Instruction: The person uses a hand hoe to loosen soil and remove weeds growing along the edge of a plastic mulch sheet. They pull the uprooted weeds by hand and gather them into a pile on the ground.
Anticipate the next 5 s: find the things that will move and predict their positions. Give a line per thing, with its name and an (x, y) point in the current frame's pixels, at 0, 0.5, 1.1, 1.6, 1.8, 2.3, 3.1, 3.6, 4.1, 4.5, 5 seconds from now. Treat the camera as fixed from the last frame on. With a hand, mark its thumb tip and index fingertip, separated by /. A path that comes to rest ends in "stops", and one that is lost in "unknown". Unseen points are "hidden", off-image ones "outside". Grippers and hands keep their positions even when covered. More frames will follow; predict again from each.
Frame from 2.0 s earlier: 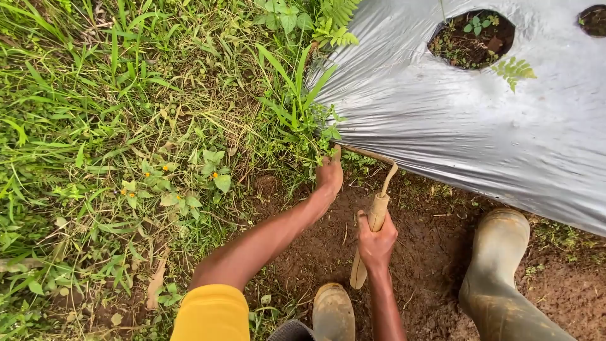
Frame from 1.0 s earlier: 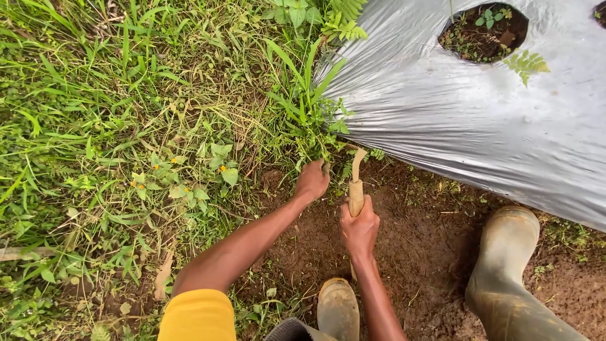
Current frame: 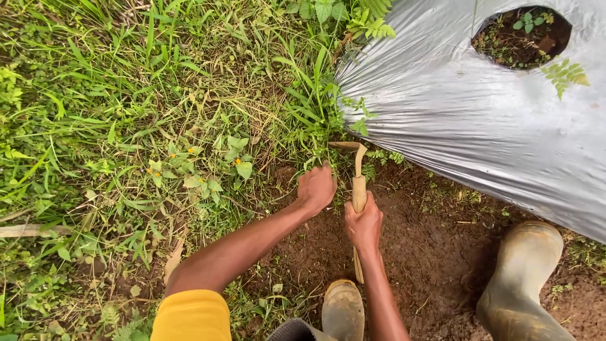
hand hoe with wooden handle: (359, 192) (371, 193) (360, 190) (363, 197) (372, 195) (368, 202) (373, 203) (381, 197) (384, 198) (379, 198) (370, 203)
left hand: (327, 179)/(326, 168) (340, 166)/(327, 168) (337, 175)/(332, 176) (336, 187)/(333, 185) (333, 190)/(329, 185) (337, 185)/(328, 181) (334, 190)/(324, 186) (327, 187)/(322, 185) (325, 186)/(322, 182) (328, 187)/(323, 182) (332, 184)/(327, 181)
right hand: (347, 207)/(355, 201) (358, 195)/(360, 198) (351, 202)/(356, 199) (351, 213)/(361, 206) (359, 204)/(360, 207) (359, 217)/(363, 217) (365, 219)/(367, 221) (369, 209)/(372, 210) (371, 205)/(371, 208) (365, 207)/(368, 207) (362, 219)/(368, 218)

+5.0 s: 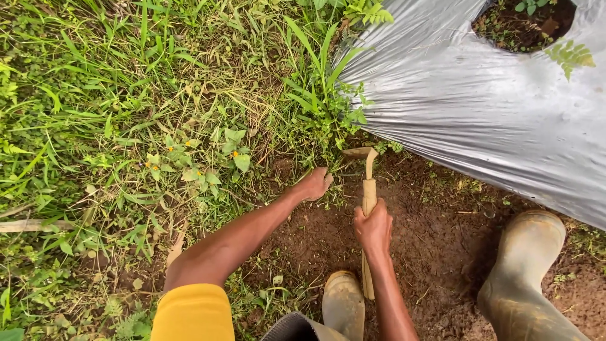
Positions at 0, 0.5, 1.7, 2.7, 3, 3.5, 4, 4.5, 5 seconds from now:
hand hoe with wooden handle: (369, 194) (373, 194) (372, 195) (367, 195) (378, 194) (370, 191) (372, 200) (378, 201) (388, 195)
left hand: (331, 176)/(326, 173) (345, 163)/(325, 166) (334, 177)/(330, 173) (332, 176)/(329, 170) (330, 178)/(328, 172) (328, 179)/(327, 174) (324, 187)/(324, 181) (329, 185)/(328, 177) (341, 171)/(328, 162)
right hand: (361, 211)/(367, 209) (363, 209)/(370, 206) (362, 213)/(372, 208) (355, 218)/(372, 210) (362, 211)/(368, 207) (362, 210)/(367, 208) (364, 220)/(370, 215) (366, 218)/(370, 215) (374, 210)/(377, 211)

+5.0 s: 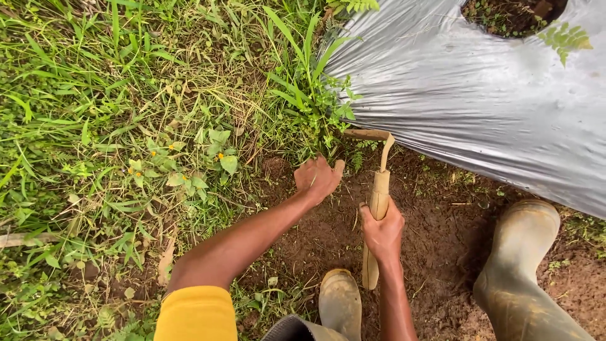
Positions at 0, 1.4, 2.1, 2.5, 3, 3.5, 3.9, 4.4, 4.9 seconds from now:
hand hoe with wooden handle: (380, 191) (371, 191) (375, 191) (373, 188) (371, 187) (354, 184) (361, 206) (400, 202) (387, 199)
handful of thin weed stems: hidden (325, 156) (325, 158) (311, 171) (315, 168) (328, 178) (330, 206) hidden hidden
left hand: (332, 167)/(318, 158) (327, 166)/(318, 169) (326, 161)/(317, 163) (312, 180)/(303, 179) (313, 186)/(309, 176) (327, 207)/(327, 195) (330, 226)/(328, 217) (372, 154)/(344, 149) (349, 158)/(342, 166)
right hand: (366, 207)/(369, 208) (358, 205)/(365, 201) (359, 208)/(365, 204) (356, 209)/(364, 201) (349, 195)/(351, 199) (339, 192)/(340, 198) (353, 221)/(357, 218) (381, 210)/(383, 219) (375, 208)/(379, 213)

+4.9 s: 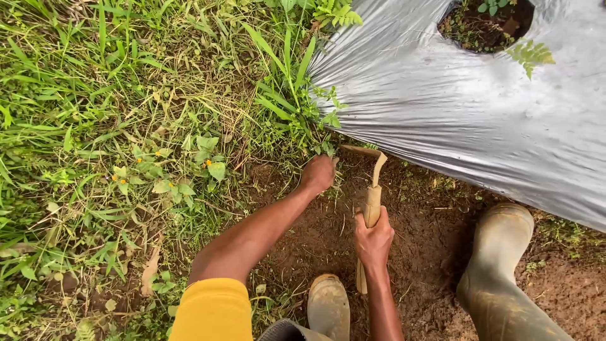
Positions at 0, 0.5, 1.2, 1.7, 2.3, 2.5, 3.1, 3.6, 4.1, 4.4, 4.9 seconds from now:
hand hoe with wooden handle: (372, 206) (360, 201) (372, 208) (360, 214) (353, 220) (354, 224) (348, 216) (339, 222) (349, 215) (336, 219) (347, 216)
left hand: (336, 166)/(329, 174) (330, 183)/(327, 183) (347, 167)/(337, 163) (328, 176)/(328, 176) (318, 177)/(319, 171) (334, 177)/(322, 167) (315, 183)/(317, 185) (284, 177)/(277, 165) (295, 197)/(300, 183) (292, 194)/(303, 178) (313, 191)/(311, 178)
right hand: (361, 214)/(365, 219) (349, 214)/(355, 213) (354, 214)/(357, 217) (341, 218)/(340, 224) (336, 217)/(332, 222) (334, 222)/(334, 228) (331, 214)/(330, 217) (323, 222)/(322, 226) (332, 214)/(331, 218) (319, 223)/(318, 226) (329, 218)/(328, 221)

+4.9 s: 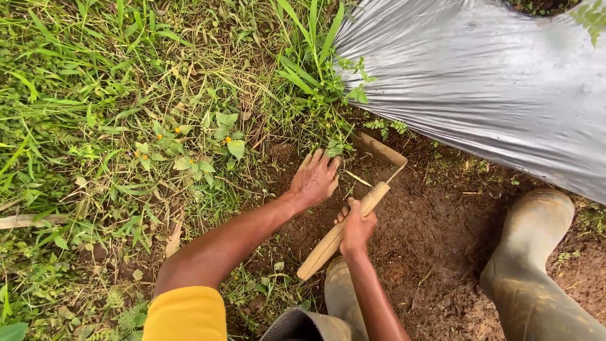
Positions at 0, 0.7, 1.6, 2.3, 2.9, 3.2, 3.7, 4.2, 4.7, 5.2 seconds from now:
hand hoe with wooden handle: (371, 199) (386, 209) (360, 191) (355, 167) (356, 168) (364, 170) (352, 167) (357, 172) (368, 169) (355, 160)
bunch of green grassy weeds: (321, 90) (321, 90) (321, 90) (296, 101) (308, 124) (311, 127) (310, 125) (311, 126) (304, 120) (305, 121)
left hand: (336, 172)/(334, 159) (344, 185)/(355, 175) (341, 135)/(336, 100) (313, 128)/(312, 118) (323, 146)/(320, 148) (325, 145)/(321, 147) (325, 142)/(321, 153) (327, 157)/(320, 158) (327, 144)/(320, 107) (320, 142)/(316, 134)
right hand: (353, 200)/(352, 203) (371, 202)/(369, 205) (342, 196)/(343, 203) (334, 173)/(337, 177) (341, 184)/(345, 186) (348, 174)/(348, 181) (339, 181)/(345, 179) (348, 191)/(362, 181) (351, 180)/(356, 182) (338, 165)/(341, 174)

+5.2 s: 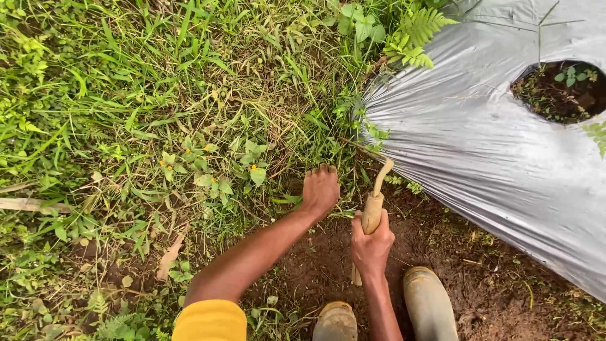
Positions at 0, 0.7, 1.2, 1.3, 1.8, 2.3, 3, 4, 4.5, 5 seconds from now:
hand hoe with wooden handle: (373, 211) (370, 214) (380, 213) (373, 209) (374, 202) (372, 182) (369, 212) (392, 216) (401, 209) (397, 213)
bunch of green grassy weeds: (326, 161) (324, 167) (325, 170) (324, 169) (322, 178) (315, 186) (316, 195) (321, 210) (321, 196) (342, 210)
left hand: (337, 183)/(334, 174) (332, 189)/(330, 180) (331, 192)/(331, 182) (330, 190)/(331, 180) (330, 194)/(326, 186) (318, 202)/(306, 185) (329, 209)/(311, 204) (328, 212)/(309, 214) (330, 207)/(332, 213) (352, 224)/(336, 220)
right hand: (356, 213)/(358, 221) (354, 226)/(361, 229) (361, 220)/(366, 226) (356, 216)/(357, 217) (360, 212)/(361, 213) (356, 193)/(356, 194) (362, 230)/(364, 233) (378, 232)/(380, 233) (382, 221)/(383, 224) (384, 229)/(385, 232)

